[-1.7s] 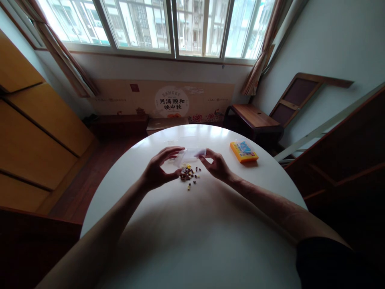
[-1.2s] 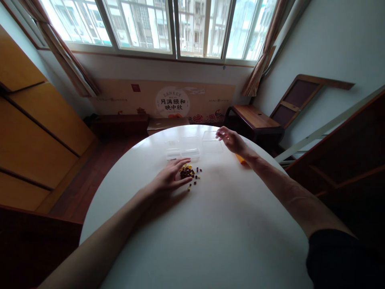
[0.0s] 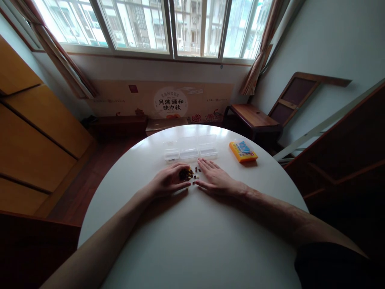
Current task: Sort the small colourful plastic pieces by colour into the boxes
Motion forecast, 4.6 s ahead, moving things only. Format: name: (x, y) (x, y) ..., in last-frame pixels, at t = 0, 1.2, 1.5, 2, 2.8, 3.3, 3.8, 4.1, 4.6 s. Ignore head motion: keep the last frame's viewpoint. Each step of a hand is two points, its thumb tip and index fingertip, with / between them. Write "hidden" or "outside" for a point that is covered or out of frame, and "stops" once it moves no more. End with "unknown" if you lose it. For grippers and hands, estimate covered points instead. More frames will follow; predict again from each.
clear hinged plastic box: (243, 148) (203, 167) (187, 167) (182, 166) (182, 164) (181, 162) (183, 165) (186, 160) (187, 162)
left hand: (190, 185)/(192, 169) (193, 180)/(192, 163) (187, 174)/(183, 161) (185, 172)/(184, 162) (185, 169)/(186, 162) (184, 166)/(183, 159) (185, 166)/(182, 157) (182, 172)/(182, 150) (183, 177)/(186, 155)
right hand: (195, 184)/(195, 162) (205, 174)/(199, 163) (188, 174)/(182, 164) (188, 171)/(181, 164) (189, 169)/(182, 162) (187, 168)/(182, 160) (191, 163)/(186, 159) (198, 163)/(194, 156) (201, 164)/(199, 158)

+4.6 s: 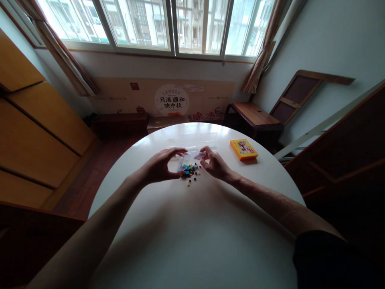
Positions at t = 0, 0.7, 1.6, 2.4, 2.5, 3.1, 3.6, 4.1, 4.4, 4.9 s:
clear hinged plastic box: (188, 159) (197, 150) (226, 141) (222, 143) stops
orange hinged plastic box: (244, 149) (244, 149) (244, 149) (244, 149) (244, 149) (244, 149) (246, 147) (243, 150) (211, 158) (184, 162)
left hand: (184, 173)/(187, 152) (191, 163)/(190, 142) (172, 153)/(169, 148) (171, 154)/(172, 151) (170, 154)/(172, 151) (170, 154)/(172, 151) (171, 154)/(172, 153) (170, 151)/(171, 148) (195, 166)/(192, 153) (183, 162)/(179, 149)
right hand: (201, 161)/(200, 155) (207, 150)/(207, 149) (231, 131)/(230, 133) (227, 135)/(225, 136) (228, 135)/(225, 136) (228, 137)/(229, 130) (238, 153)/(246, 142) (236, 160)/(236, 142) (207, 169)/(204, 150) (189, 166)/(183, 152)

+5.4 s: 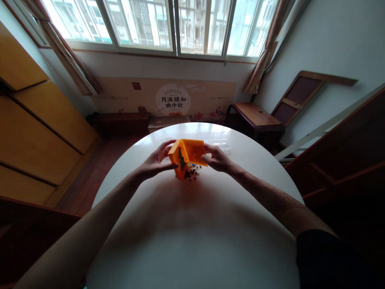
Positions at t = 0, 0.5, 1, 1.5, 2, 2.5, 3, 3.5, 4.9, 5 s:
orange hinged plastic box: (186, 156) (190, 158) (192, 157) (192, 148) (212, 146) (253, 140) (239, 144) (236, 144) stops
pile of small colourful plastic pieces: (190, 173) (190, 173) (190, 173) (190, 173) (190, 173) (190, 173) (190, 173) (190, 173) (184, 170) (180, 171)
left hand: (179, 166)/(180, 142) (177, 173)/(183, 142) (179, 178)/(192, 146) (179, 165)/(182, 132) (198, 167)/(198, 139) (156, 147)/(155, 146) (162, 152)/(161, 150) (162, 153)/(158, 151) (175, 188)/(174, 161) (170, 189)/(171, 162)
right hand: (202, 157)/(193, 151) (204, 158)/(198, 153) (205, 154)/(202, 156) (206, 151)/(205, 151) (225, 149)/(224, 149) (259, 134)/(260, 135) (245, 138)/(245, 137) (243, 139)/(242, 138) (183, 194)/(187, 157) (175, 194)/(179, 158)

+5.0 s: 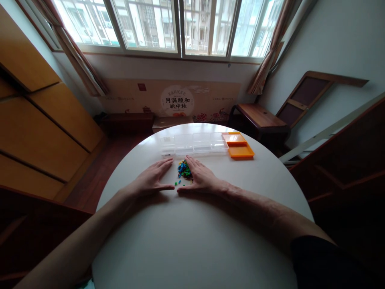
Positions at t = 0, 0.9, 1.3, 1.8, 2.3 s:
pile of small colourful plastic pieces: (184, 170) (152, 176) (145, 180) (159, 182) (159, 182)
left hand: (174, 187)/(175, 161) (141, 161)/(143, 157) (141, 161)/(142, 157) (156, 166)/(155, 159) (213, 185)/(209, 163)
right hand: (178, 192)/(183, 157) (151, 182)/(149, 173) (142, 189)/(141, 176) (220, 175)/(215, 164) (218, 183)/(217, 161)

